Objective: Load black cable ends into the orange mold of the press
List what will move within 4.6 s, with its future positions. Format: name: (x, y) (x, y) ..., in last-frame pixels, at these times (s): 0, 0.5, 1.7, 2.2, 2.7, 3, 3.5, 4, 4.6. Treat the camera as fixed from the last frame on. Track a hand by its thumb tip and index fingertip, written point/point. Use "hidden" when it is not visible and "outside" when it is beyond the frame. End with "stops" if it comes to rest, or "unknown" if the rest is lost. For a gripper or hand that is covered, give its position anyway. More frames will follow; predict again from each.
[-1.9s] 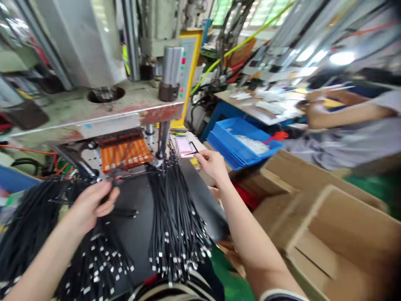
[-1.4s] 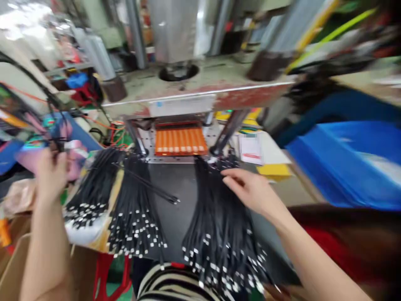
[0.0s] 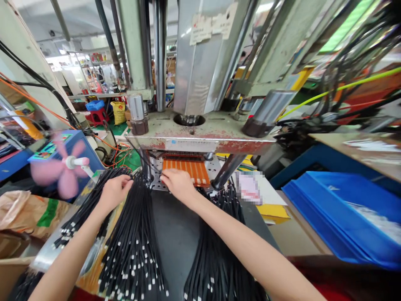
pair of black cables: (154, 169) (169, 161) (171, 164) stops
pair of black cables: hidden hidden hidden (192, 182) (186, 171) (185, 157) (179, 169) (180, 170) (186, 164)
left hand: (132, 183)/(131, 180) (165, 184)/(172, 179) (138, 182)/(135, 184) (184, 178)/(186, 182) (197, 141)/(192, 144) (187, 163)/(185, 156) (179, 184)/(186, 174) (184, 158)/(185, 155) (168, 188)/(168, 195)
right hand: (161, 178)/(163, 181) (170, 160)/(170, 163) (218, 208)/(223, 215) (192, 189)/(190, 189) (181, 193)/(179, 195) (179, 163)/(181, 168) (182, 163)/(180, 161) (182, 170)/(183, 169) (185, 207)/(186, 213)

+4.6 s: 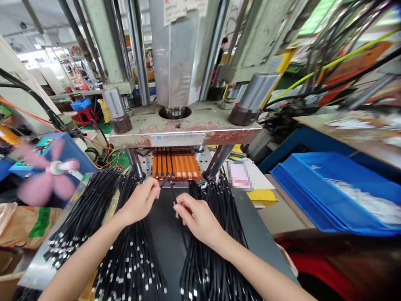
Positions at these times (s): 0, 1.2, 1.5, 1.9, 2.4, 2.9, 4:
pair of black cables: (174, 196) (184, 161) (183, 162) (185, 163) (181, 162) stops
left hand: (158, 187)/(158, 194) (176, 179)/(182, 176) (179, 183)/(185, 175) (184, 161)/(184, 155) (169, 162)/(169, 155) (141, 178)/(141, 181) (194, 171)/(197, 166)
right hand: (176, 205)/(177, 210) (178, 152)/(179, 155) (179, 156)/(176, 155) (184, 153)/(181, 153) (196, 170)/(198, 170) (207, 194)/(210, 199) (191, 157)/(194, 163)

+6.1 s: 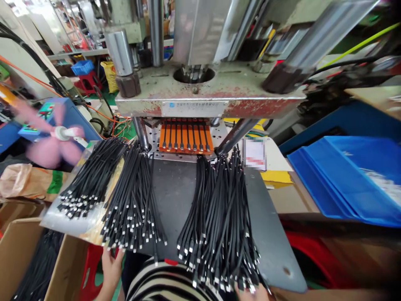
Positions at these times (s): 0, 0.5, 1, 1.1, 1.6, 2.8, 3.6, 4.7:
pair of black cables: hidden hidden hidden hidden hidden (178, 154) (153, 174) (141, 173)
left hand: (122, 245)/(116, 247) (113, 254)/(108, 246) (137, 290)/(136, 300) (154, 289)/outside (148, 284)/(162, 299) (154, 151)/(153, 163) (125, 125)/(126, 134) (114, 142)/(110, 139)

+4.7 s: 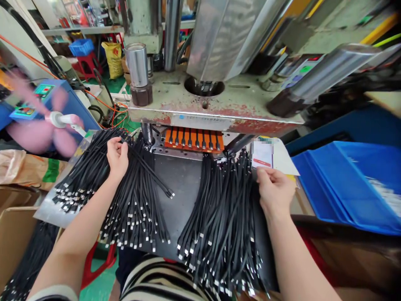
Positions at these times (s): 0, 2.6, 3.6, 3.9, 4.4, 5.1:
pair of black cables: (147, 170) (158, 178) (158, 178) (158, 178) (151, 171) (170, 130)
bunch of molded black cables: hidden (185, 139) (195, 166) (163, 169) (83, 147) hidden
right hand: (258, 170)/(257, 169) (200, 124)/(202, 125) (276, 182)/(263, 183) (279, 215)/(274, 211) (156, 180)/(157, 178) (172, 128)/(172, 131)

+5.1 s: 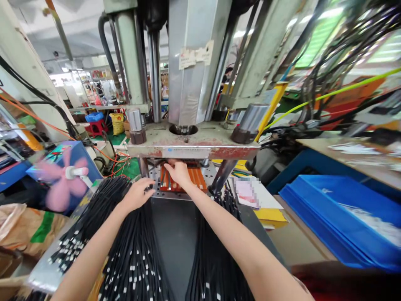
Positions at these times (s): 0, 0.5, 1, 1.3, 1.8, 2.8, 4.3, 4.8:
pair of black cables: (164, 166) (169, 173) (163, 176) (174, 171) stops
pair of black cables: hidden hidden hidden hidden hidden (219, 194) (179, 174) (179, 168)
left hand: (152, 189)/(153, 185) (167, 197)/(172, 186) unknown
right hand: (166, 164)/(166, 167) (169, 168)/(169, 169) (169, 176)/(173, 176) (198, 185)/(201, 186) (214, 212)/(220, 218) (220, 198)/(219, 203) (178, 176)/(180, 177) (220, 210)/(225, 216)

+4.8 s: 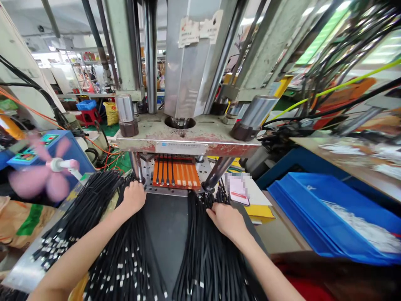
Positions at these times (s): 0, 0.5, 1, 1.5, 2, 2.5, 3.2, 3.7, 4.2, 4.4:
pair of black cables: hidden (182, 179) (189, 188) (195, 164) (181, 186) (184, 173) (180, 172) hidden hidden hidden
pair of black cables: hidden hidden hidden hidden hidden hidden hidden (188, 199) (210, 169) (199, 161)
left hand: (145, 188)/(143, 188) (175, 181)/(177, 183) (197, 178)/(193, 187) (196, 169)/(196, 163) (183, 196)/(187, 182) (186, 157)/(184, 156) (136, 181)/(134, 184) (192, 179)/(194, 182) (213, 167)/(219, 167) (197, 181)/(199, 174)
right hand: (211, 208)/(216, 213) (192, 197)/(191, 203) (190, 191)/(189, 192) (181, 170)/(180, 173) (183, 169)/(179, 167) (182, 169)/(184, 171) (211, 205)/(209, 206) (189, 202)/(183, 206) (193, 179)/(193, 184) (193, 166)/(193, 169)

